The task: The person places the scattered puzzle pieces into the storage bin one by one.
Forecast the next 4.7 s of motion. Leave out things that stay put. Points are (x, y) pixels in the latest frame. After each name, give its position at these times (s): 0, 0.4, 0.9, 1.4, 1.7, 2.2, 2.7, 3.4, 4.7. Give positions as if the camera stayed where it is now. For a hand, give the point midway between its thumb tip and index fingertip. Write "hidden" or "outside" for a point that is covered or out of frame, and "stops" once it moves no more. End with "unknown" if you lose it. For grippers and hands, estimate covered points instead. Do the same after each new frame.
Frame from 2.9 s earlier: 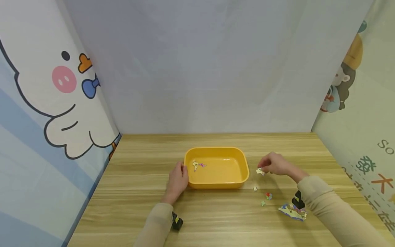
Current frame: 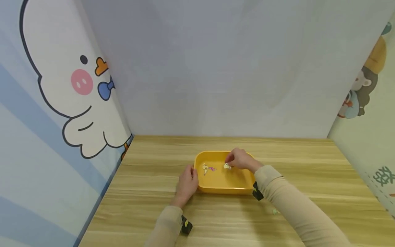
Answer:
right hand: (223, 161) (221, 163) (219, 164) (219, 163) (219, 164) (218, 164) (219, 164) (219, 164) (231, 160)

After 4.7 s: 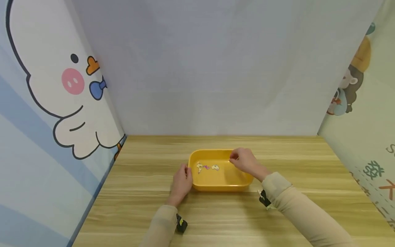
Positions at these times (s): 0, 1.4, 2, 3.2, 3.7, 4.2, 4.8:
tiny white puzzle piece: (260, 192) (260, 192) (260, 192) (260, 191) (260, 191) (263, 183) (261, 173)
right hand: (225, 158) (252, 169) (254, 187) (254, 188) (253, 187) (256, 179) (255, 169)

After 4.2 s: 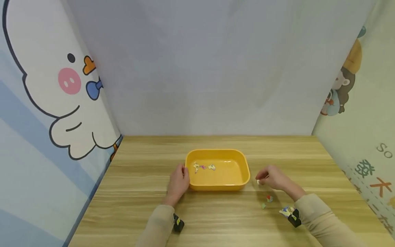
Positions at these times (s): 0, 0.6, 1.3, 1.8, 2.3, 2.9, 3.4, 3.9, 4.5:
tiny white puzzle piece: (258, 182) (256, 173) (251, 168) (244, 166) (238, 165) (231, 165) (228, 165) (223, 167) (221, 167)
right hand: (252, 178) (251, 169) (245, 164) (239, 162) (233, 162) (226, 162) (224, 162) (220, 162) (217, 163)

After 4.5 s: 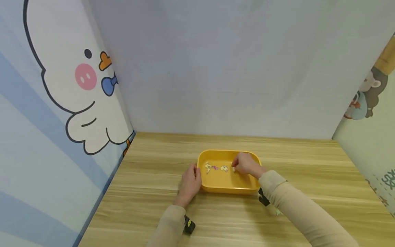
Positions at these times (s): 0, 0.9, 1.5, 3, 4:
right hand: (230, 165) (227, 164) (227, 165) (232, 163) (246, 160)

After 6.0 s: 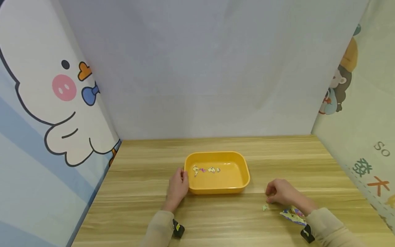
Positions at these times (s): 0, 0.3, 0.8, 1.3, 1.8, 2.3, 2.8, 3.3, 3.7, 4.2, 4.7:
red and teal puzzle piece: (268, 199) (268, 199) (268, 199) (268, 199) (269, 198) (268, 198) (264, 182) (260, 175) (254, 171) (246, 167) (239, 165)
right hand: (260, 194) (260, 195) (259, 194) (260, 196) (261, 195) (259, 191) (256, 177) (252, 170) (247, 166) (239, 163) (232, 161)

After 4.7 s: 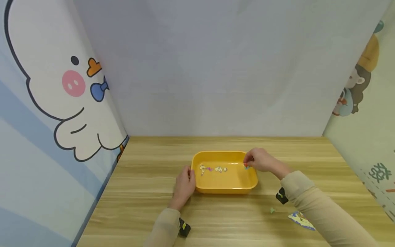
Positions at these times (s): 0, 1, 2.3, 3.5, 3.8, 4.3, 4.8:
red and teal puzzle piece: (247, 166) (235, 169) (231, 169) stops
right hand: (240, 162) (229, 164) (228, 165) (225, 166) (225, 166) (227, 160) (238, 159)

